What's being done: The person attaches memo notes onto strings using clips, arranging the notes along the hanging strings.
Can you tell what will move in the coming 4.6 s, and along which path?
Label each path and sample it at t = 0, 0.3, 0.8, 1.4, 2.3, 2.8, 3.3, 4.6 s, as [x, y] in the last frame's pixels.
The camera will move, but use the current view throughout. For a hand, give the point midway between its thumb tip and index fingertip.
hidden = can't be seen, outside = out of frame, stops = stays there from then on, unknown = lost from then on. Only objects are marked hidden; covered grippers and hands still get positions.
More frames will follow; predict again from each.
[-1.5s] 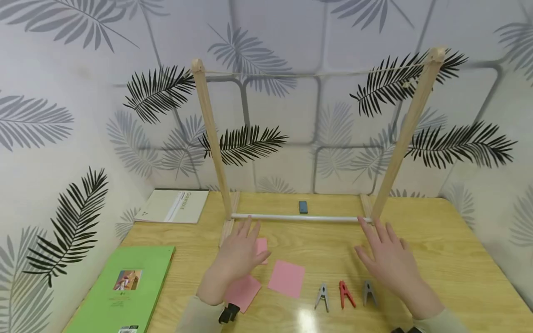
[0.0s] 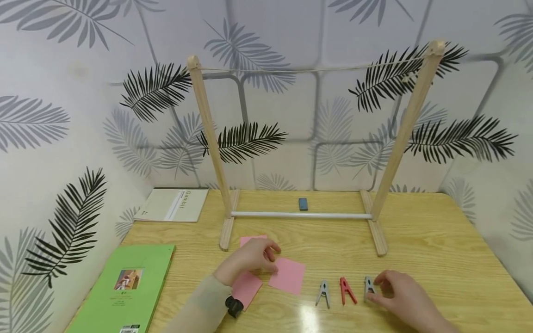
pink memo note: [288, 276] [288, 276] [288, 276] [288, 275] [289, 274] [283, 266] [280, 250] [266, 202]
gray clothespin: [370, 288] [370, 288] [370, 287] [370, 283] [368, 257] [355, 240] [339, 214] [320, 149]
left hand: [280, 253] [281, 255] [281, 258] [281, 258] [281, 250] [276, 241] [271, 227] [256, 184]
right hand: [362, 281] [361, 283] [362, 284] [365, 282] [364, 258] [354, 239] [340, 214] [325, 148]

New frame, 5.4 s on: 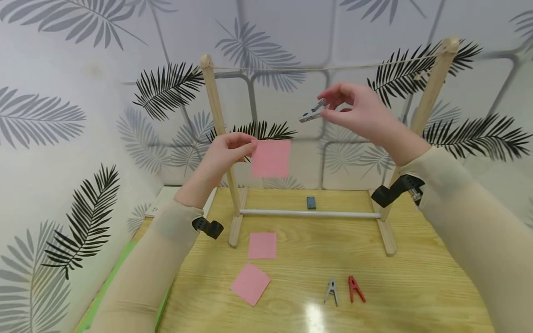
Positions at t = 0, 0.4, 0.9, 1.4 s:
pink memo note: [272, 158] [273, 148] [270, 138] [262, 123]
gray clothespin: [312, 112] [310, 96] [302, 77] [292, 49]
left hand: [259, 146] [261, 134] [258, 124] [249, 112]
right hand: [316, 111] [313, 96] [306, 79] [294, 51]

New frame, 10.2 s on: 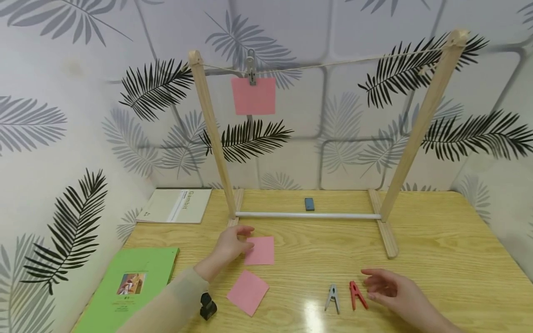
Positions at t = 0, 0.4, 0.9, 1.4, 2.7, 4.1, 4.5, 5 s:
pink memo note: [260, 251] [260, 251] [261, 250] [261, 250] [259, 249] [268, 242] [269, 237] [271, 231]
red clothespin: [356, 294] [356, 294] [356, 294] [357, 295] [359, 288] [369, 266] [372, 261] [377, 248]
left hand: [256, 232] [257, 232] [258, 235] [258, 236] [257, 232] [264, 223] [265, 219] [264, 212]
right hand: [356, 273] [355, 278] [354, 284] [352, 288] [358, 278] [366, 256] [369, 249] [376, 235]

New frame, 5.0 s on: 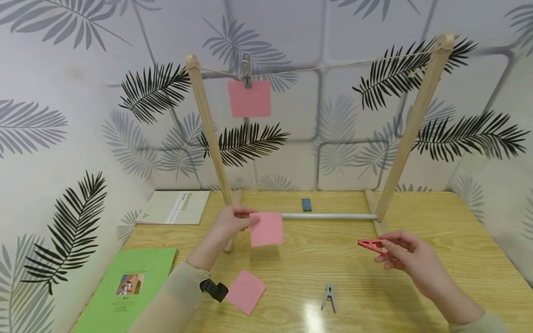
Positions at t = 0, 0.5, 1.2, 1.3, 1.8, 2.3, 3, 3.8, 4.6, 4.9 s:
pink memo note: [266, 229] [269, 222] [268, 210] [268, 209] [270, 201] [277, 184] [295, 161] [304, 139] [307, 120] [308, 116]
red clothespin: [371, 246] [369, 225] [366, 205] [365, 204] [373, 187] [371, 169] [364, 148] [350, 103] [336, 66] [333, 57]
left hand: [262, 212] [263, 204] [261, 194] [260, 193] [263, 187] [271, 170] [288, 150] [294, 128] [296, 111] [297, 107]
right hand: [371, 234] [368, 220] [365, 204] [365, 202] [374, 184] [374, 165] [367, 145] [350, 102] [337, 64] [335, 53]

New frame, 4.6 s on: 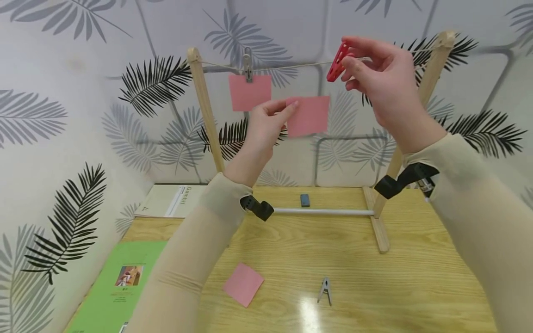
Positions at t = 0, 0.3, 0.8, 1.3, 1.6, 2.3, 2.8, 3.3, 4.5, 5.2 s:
pink memo note: [308, 116] [309, 112] [310, 109] [311, 104] [310, 102] [308, 101] [309, 100] [310, 98] [311, 92] [311, 92]
red clothespin: [338, 62] [335, 53] [327, 44] [322, 47] [318, 51] [314, 63] [312, 68] [312, 69] [311, 64] [311, 64]
left hand: [297, 107] [298, 103] [297, 97] [298, 93] [299, 93] [295, 90] [296, 88] [296, 88] [281, 97] [275, 113]
right hand: [339, 60] [338, 49] [329, 43] [322, 44] [318, 49] [312, 59] [308, 65] [308, 65] [322, 63] [345, 81]

